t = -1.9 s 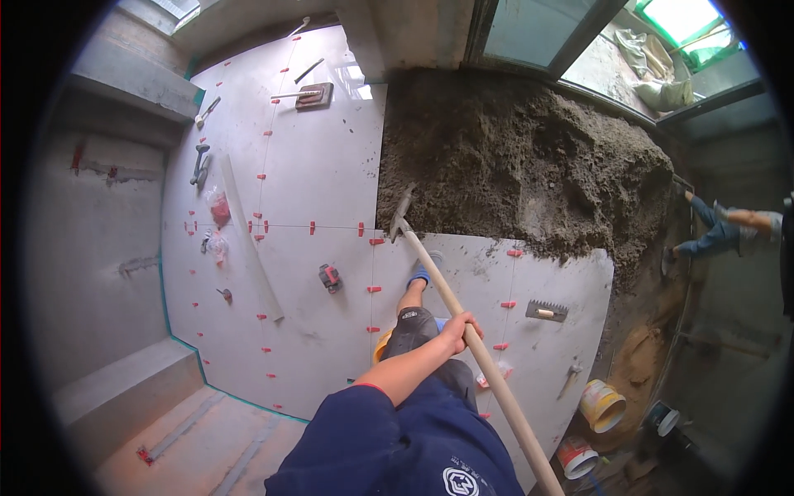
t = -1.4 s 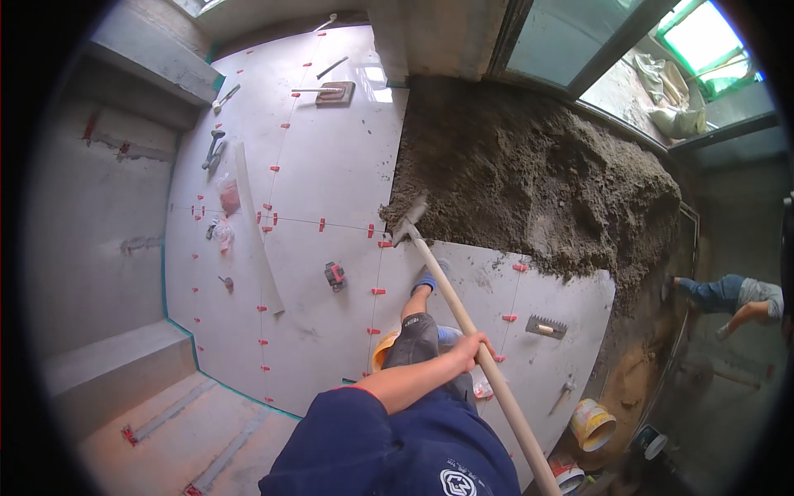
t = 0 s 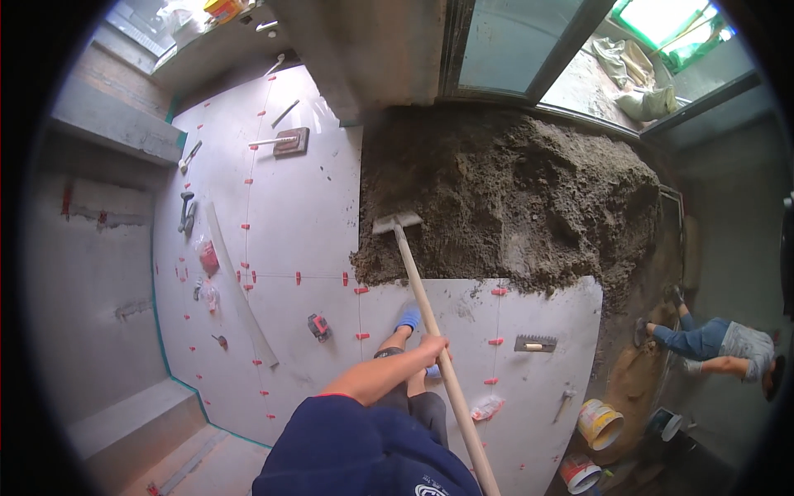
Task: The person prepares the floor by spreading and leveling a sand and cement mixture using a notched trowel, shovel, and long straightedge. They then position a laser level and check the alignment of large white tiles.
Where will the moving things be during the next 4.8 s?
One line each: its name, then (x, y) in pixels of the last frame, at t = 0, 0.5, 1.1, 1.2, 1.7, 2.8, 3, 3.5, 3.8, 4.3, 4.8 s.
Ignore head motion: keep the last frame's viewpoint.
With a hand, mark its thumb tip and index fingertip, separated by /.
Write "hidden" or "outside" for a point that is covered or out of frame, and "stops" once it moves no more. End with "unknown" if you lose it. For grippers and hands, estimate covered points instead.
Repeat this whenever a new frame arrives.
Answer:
long wooden-handled hoe: (429, 322) (422, 230) (419, 313) (416, 314) (410, 242) (425, 241) (420, 217) (476, 246) (521, 262) (457, 273) (472, 310)
left hand: (448, 344)/(445, 345) (432, 247)/(416, 240) (440, 360)/(428, 357) (434, 366)/(420, 361) (419, 264)/(411, 260) (439, 273)/(434, 275) (427, 238)/(424, 241) (483, 260)/(478, 263) (534, 288)/(529, 292) (464, 286)/(461, 288) (483, 325)/(479, 328)
right hand: outside (456, 438)/(471, 423) outside outside (436, 445)/(448, 436) (460, 437)/(469, 427) (444, 402)/(452, 395) (516, 455)/(525, 448) (542, 492)/(558, 482) (491, 491)/(501, 486) outside

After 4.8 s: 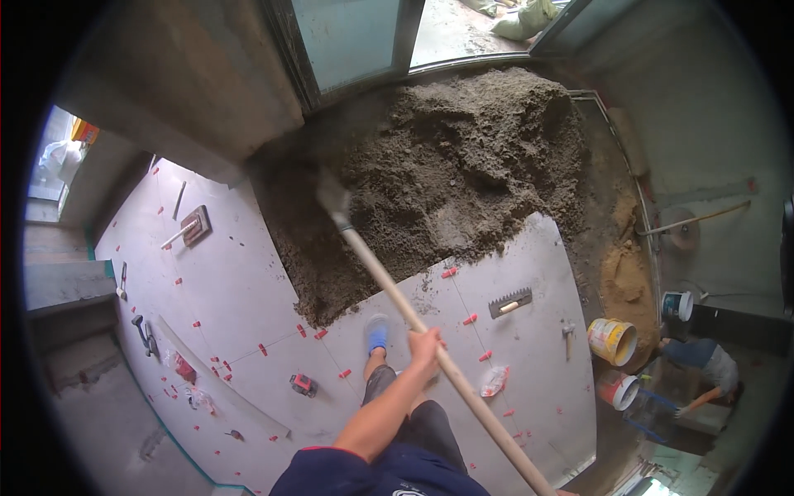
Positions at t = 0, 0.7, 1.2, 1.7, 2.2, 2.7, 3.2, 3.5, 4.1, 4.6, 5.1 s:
long wooden-handled hoe: (414, 322) (437, 314) (429, 345) (497, 310) (454, 294) (427, 279) (414, 245) (456, 254) (428, 286) (404, 269) (377, 225)
left hand: (437, 328)/(434, 333) (465, 332)/(464, 330) (453, 350)/(450, 353) (515, 325)/(513, 331) (467, 303)/(464, 306) (451, 292)/(446, 300) (425, 253)/(423, 257) (474, 272)/(471, 276) (453, 328)/(447, 331) (420, 292)/(416, 295) (391, 240)/(390, 244)
right hand: outside outside outside outside outside/(567, 492) outside/(556, 489) (508, 446)/(522, 439) (514, 478)/(524, 471) (499, 491)/(507, 485) (470, 464)/(478, 457) (456, 422)/(462, 416)

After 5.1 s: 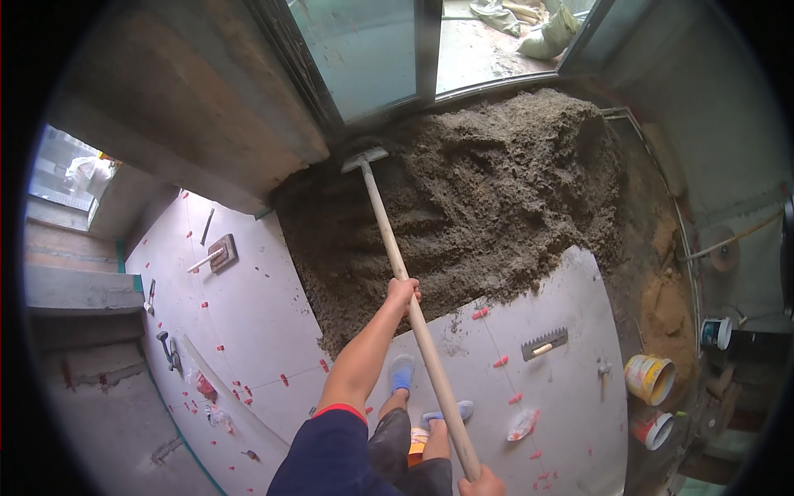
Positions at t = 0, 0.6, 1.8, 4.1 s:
long wooden-handled hoe: (399, 270) (397, 318) hidden (598, 177)
left hand: (417, 283)/(416, 288) (412, 344)/(411, 347) (706, 362)/(706, 328) (218, 395)/(220, 398)
right hand: (468, 480)/(476, 474) outside unknown

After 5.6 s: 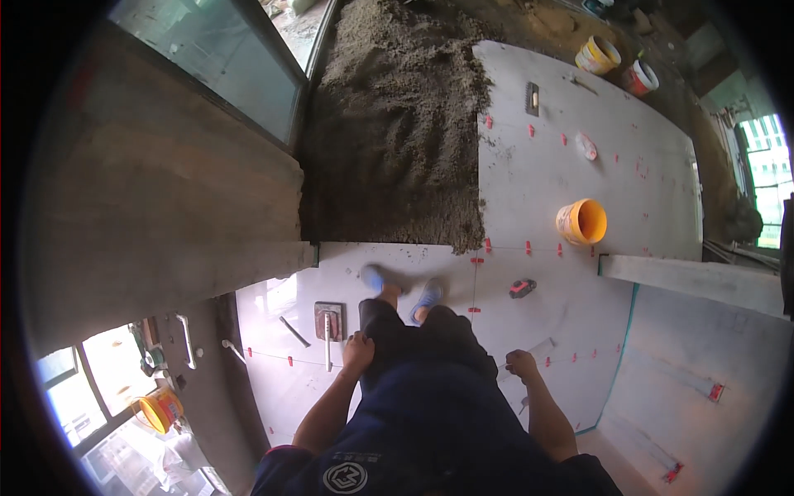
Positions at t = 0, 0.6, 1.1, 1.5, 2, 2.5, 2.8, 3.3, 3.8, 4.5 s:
red and black laser level: (522, 288) (522, 288) (522, 288) (522, 288) (522, 288) (522, 288) (522, 288) (522, 288) (506, 310) (485, 340)
long aluminum straightedge: (531, 356) (531, 356) (531, 356) (531, 356) (531, 356) (494, 379) (494, 382) (511, 333) stops
left hand: (367, 339)/(364, 340) (366, 325)/(361, 326) (386, 288)/(385, 282) (461, 260)/(471, 253) (455, 235)/(464, 217) (449, 256)/(465, 244) (447, 270)/(461, 256) (443, 280)/(455, 270) (459, 277)/(470, 265) (491, 316)/(501, 305)
right hand: (504, 356)/(503, 358) (474, 353)/(470, 355) (422, 387)/(427, 386) (432, 401)/(442, 410) (443, 401)/(452, 417) (443, 398)/(458, 414) (444, 403)/(449, 409) (521, 293)/(535, 299) (506, 313)/(514, 315) (486, 353)/(488, 349)

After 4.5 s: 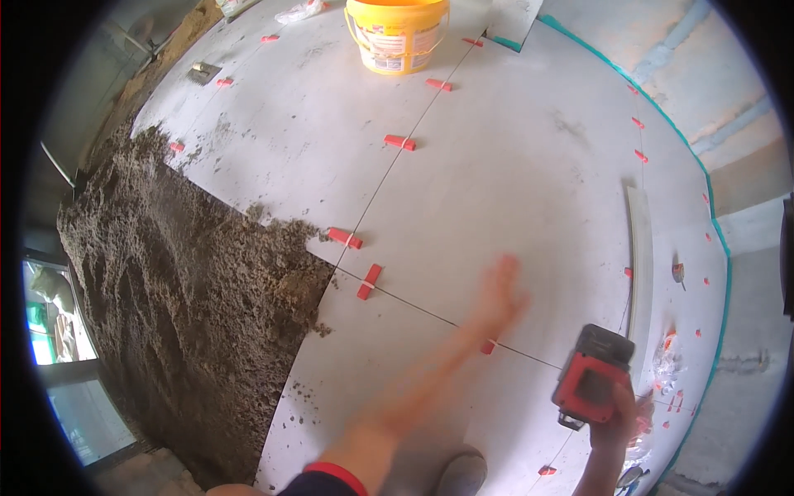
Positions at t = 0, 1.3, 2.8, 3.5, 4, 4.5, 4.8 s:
red and black laser level: (593, 376) (421, 214) (581, 373) (420, 211) (426, 204) (429, 201) (438, 203)
left hand: (527, 295)/(513, 261) (408, 371)/(402, 340) (450, 258)/(429, 229) (395, 383)/(388, 355) stops
right hand: (625, 386)/(611, 361) (445, 202)/(454, 193) (602, 388)/(591, 362) (429, 233)/(442, 198) (439, 228)/(447, 183) (445, 233)/(457, 181) (568, 282)/(598, 262)

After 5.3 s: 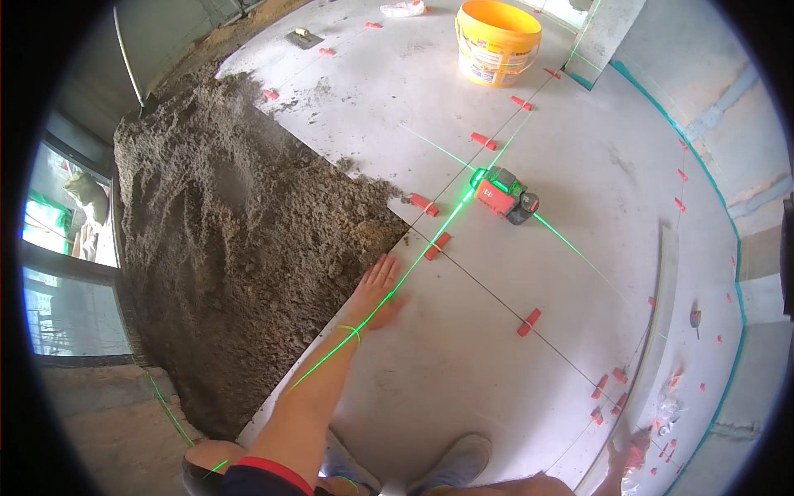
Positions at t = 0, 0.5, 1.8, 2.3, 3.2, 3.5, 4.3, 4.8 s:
long aluminum straightedge: (658, 341) (656, 336) (428, 260) (395, 257) (250, 346) (309, 326) (260, 391) (266, 423)
left hand: (408, 301)/(402, 266) (422, 351)/(430, 331) (471, 379)/(493, 364) (421, 303)/(421, 304) (284, 357)/(285, 351) (365, 367)/(362, 361) (323, 404)/(315, 388) (330, 423)/(327, 416)
right hand: (610, 442)/(628, 440) (622, 442)/(640, 433) (484, 398)/(494, 382) (485, 435)/(494, 419) (436, 406)/(432, 394) (512, 420)/(517, 404) (510, 386)/(494, 378) (540, 356)/(527, 347)

